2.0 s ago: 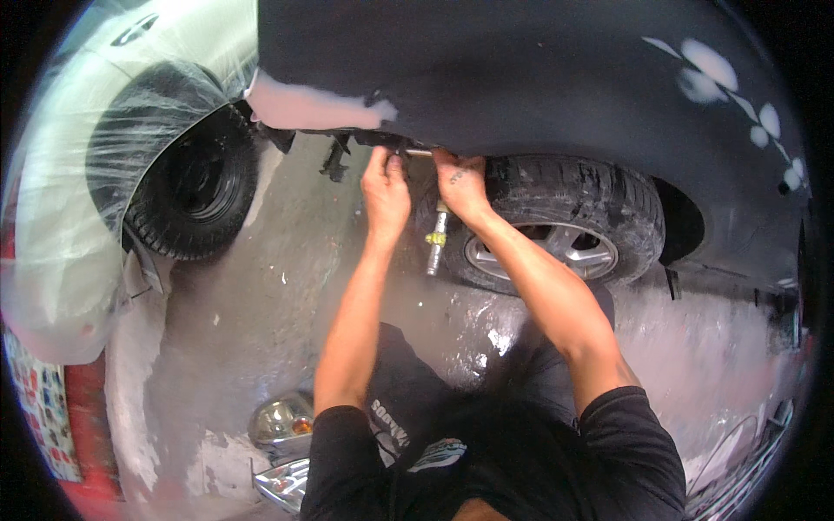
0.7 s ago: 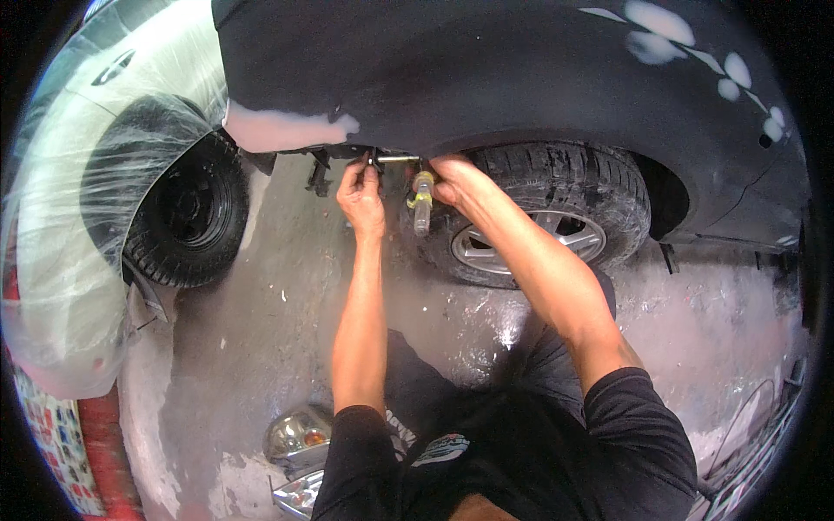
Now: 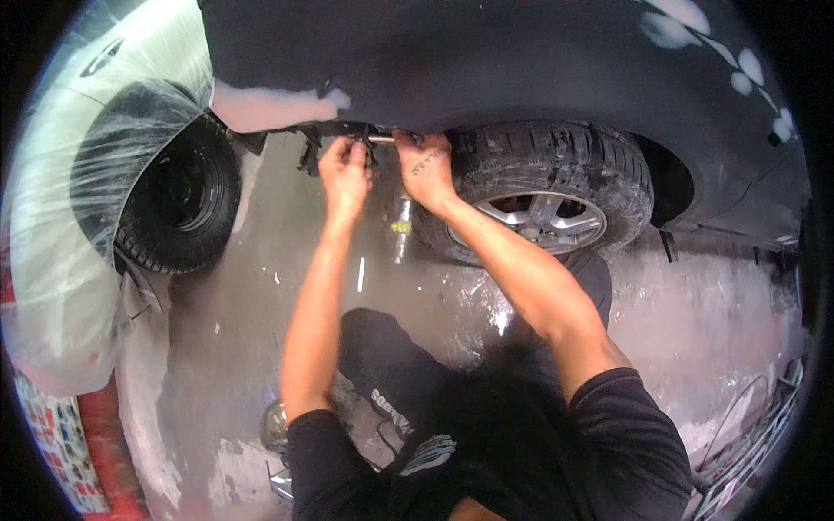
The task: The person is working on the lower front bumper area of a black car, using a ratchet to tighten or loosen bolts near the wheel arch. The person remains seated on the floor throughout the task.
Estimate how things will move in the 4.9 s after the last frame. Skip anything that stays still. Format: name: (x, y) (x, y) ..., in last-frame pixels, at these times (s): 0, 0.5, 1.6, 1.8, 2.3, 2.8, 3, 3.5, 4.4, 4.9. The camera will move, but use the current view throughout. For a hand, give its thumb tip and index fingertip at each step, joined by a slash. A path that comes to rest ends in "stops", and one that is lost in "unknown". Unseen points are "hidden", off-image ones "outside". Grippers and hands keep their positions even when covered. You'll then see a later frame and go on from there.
ratchet wrench with yellow tape: (404, 208) (411, 206) (441, 168) (434, 174) (440, 166) (407, 188) (429, 173) (519, 179) (439, 164) (422, 189)
small silver spanner: (361, 151) (365, 170) (362, 146) (362, 142) (361, 142) (359, 141) (357, 142) (367, 141) stops
left hand: (361, 144)/(366, 149) (358, 146)/(363, 146) (366, 151)/(363, 142) (369, 148)/(366, 141) (366, 145)/(361, 135) stops
right hand: (397, 142)/(403, 137) (403, 134)/(410, 131) (415, 114)/(404, 126) (416, 117)/(408, 127) (420, 128)/(410, 138) (406, 115)/(401, 121) (413, 111)/(407, 119) (492, 112)/(494, 109) (434, 163)/(439, 146) (408, 127)/(412, 121)

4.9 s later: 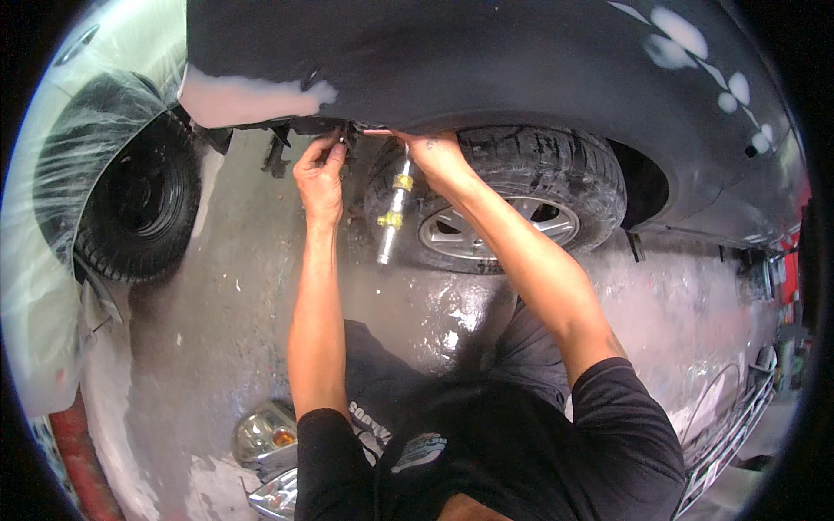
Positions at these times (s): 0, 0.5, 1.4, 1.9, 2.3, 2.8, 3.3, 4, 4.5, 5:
right hand: (389, 127)/(392, 122) (385, 148)/(388, 140) (378, 155)/(382, 138) (377, 145)/(383, 134) (391, 126)/(391, 127) (389, 145)/(389, 136) (375, 152)/(377, 138) (384, 131)/(384, 133) (377, 146)/(378, 133) (374, 143)/(377, 131)

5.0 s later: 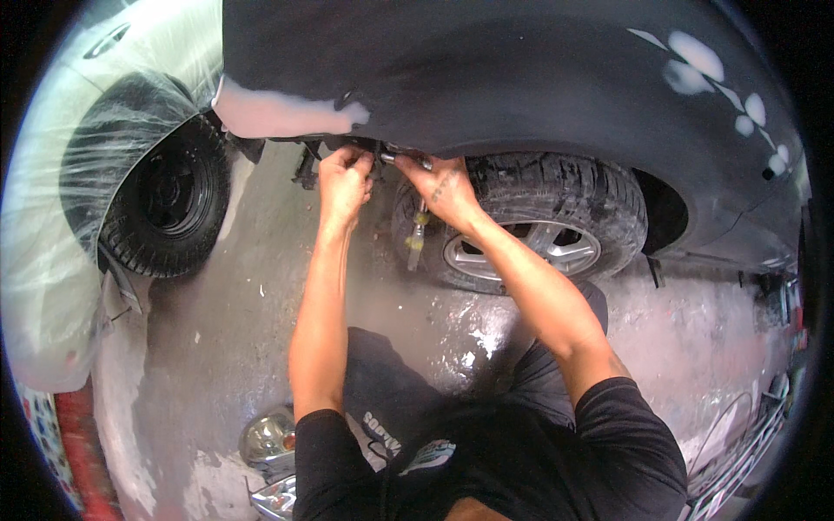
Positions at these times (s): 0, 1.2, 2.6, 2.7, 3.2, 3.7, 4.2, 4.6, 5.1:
ratchet wrench with yellow tape: (421, 216) (423, 217) (430, 216) (446, 222) (544, 180) stops
left hand: (370, 157)/(372, 158) (369, 155)/(372, 159) (373, 162)/(376, 166) (373, 162)/(375, 166) (370, 161)/(373, 168) (369, 162)/(373, 163) (376, 169)/(372, 155) (376, 174)/(372, 163) (374, 175)/(373, 162)
right hand: (403, 163)/(407, 152) (401, 161)/(404, 150) (421, 144)/(420, 156) (441, 154)/(441, 159) (556, 128)/(565, 104) (590, 132)/(593, 118) (412, 348)/(404, 336) (400, 343)/(393, 336) (384, 178)/(385, 154)

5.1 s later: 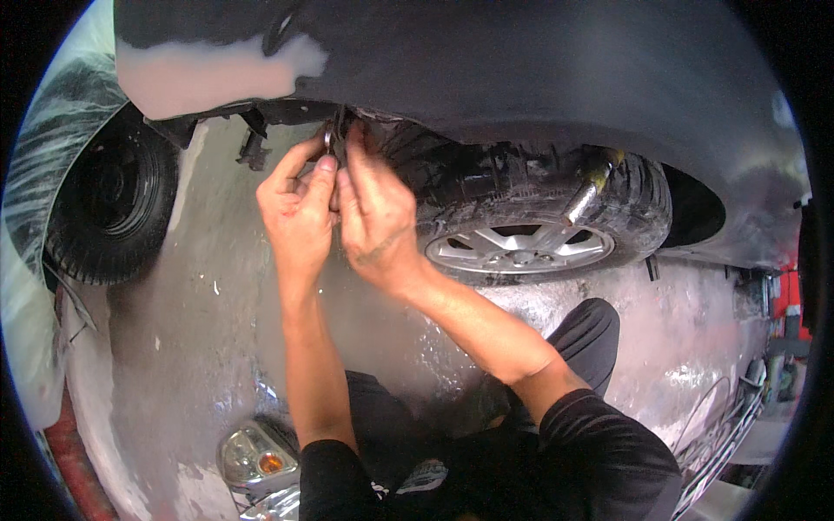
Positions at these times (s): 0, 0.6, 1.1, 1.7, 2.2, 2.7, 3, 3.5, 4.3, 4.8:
right hand: (350, 165)/(353, 126) (375, 150)/(365, 137) (369, 363)/(357, 346) (353, 186)/(345, 139) (361, 138)/(362, 132) (364, 134)/(362, 132) (362, 124)/(360, 126) (364, 146)/(360, 130) (364, 178)/(362, 159) (369, 353)/(363, 342)

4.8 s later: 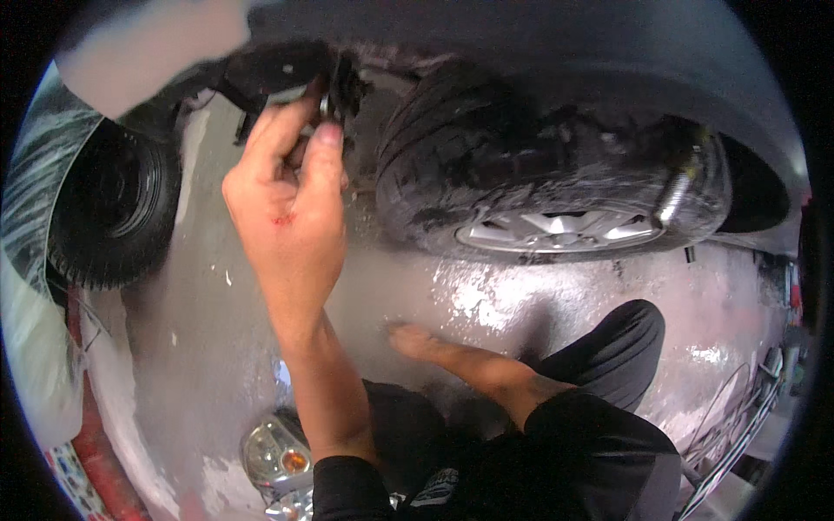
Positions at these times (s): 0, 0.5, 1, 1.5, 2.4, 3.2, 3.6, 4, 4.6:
small silver spanner: (326, 113) (312, 128) (331, 112) (330, 109) (331, 102) (328, 112) (330, 105) stops
left hand: (333, 133)/(330, 109) (329, 121)/(335, 97) (337, 126)/(342, 108) (337, 123)/(338, 103) (334, 115)/(335, 97) (335, 117)/(345, 109) (336, 112)/(343, 105) (334, 115)/(339, 99) (343, 120)/(340, 94)
right hand: (394, 341)/(387, 329) (352, 182)/(332, 104) (387, 110)/(384, 87) (371, 69)/(367, 83) (373, 104)/(373, 97) (362, 101)/(369, 98) (369, 98)/(364, 97) (365, 94)/(370, 89) (386, 340)/(375, 321)

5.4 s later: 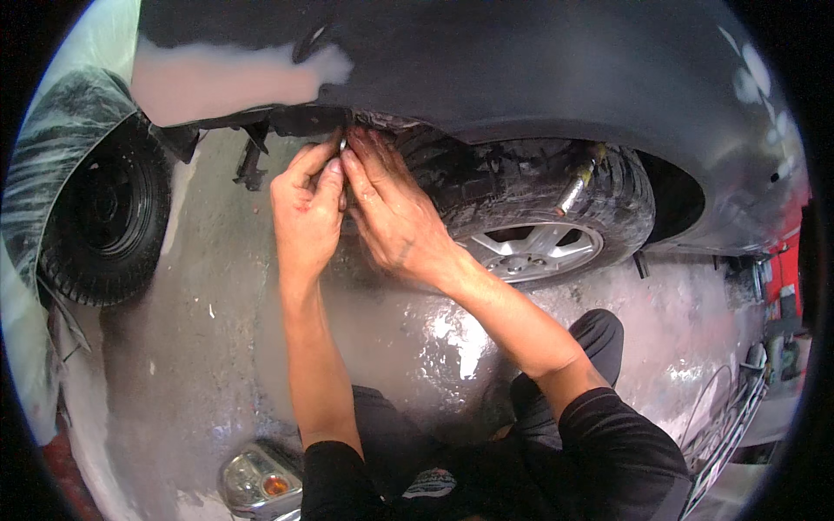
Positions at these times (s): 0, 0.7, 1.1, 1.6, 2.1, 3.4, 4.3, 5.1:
ratchet wrench with yellow tape: (581, 178) (581, 178) (581, 178) (581, 178) (581, 178) (560, 213) (419, 222) (421, 198)
small silver spanner: (343, 150) (345, 154) (341, 154) (333, 197) (330, 190) (330, 183) (335, 150) (343, 149)
right hand: (358, 204)/(352, 149) (371, 143)/(368, 142) (367, 147)/(366, 149) (366, 153)/(357, 152) (394, 255)/(381, 227) (560, 158)/(564, 141) (404, 151)/(406, 147) (398, 132)/(394, 145)

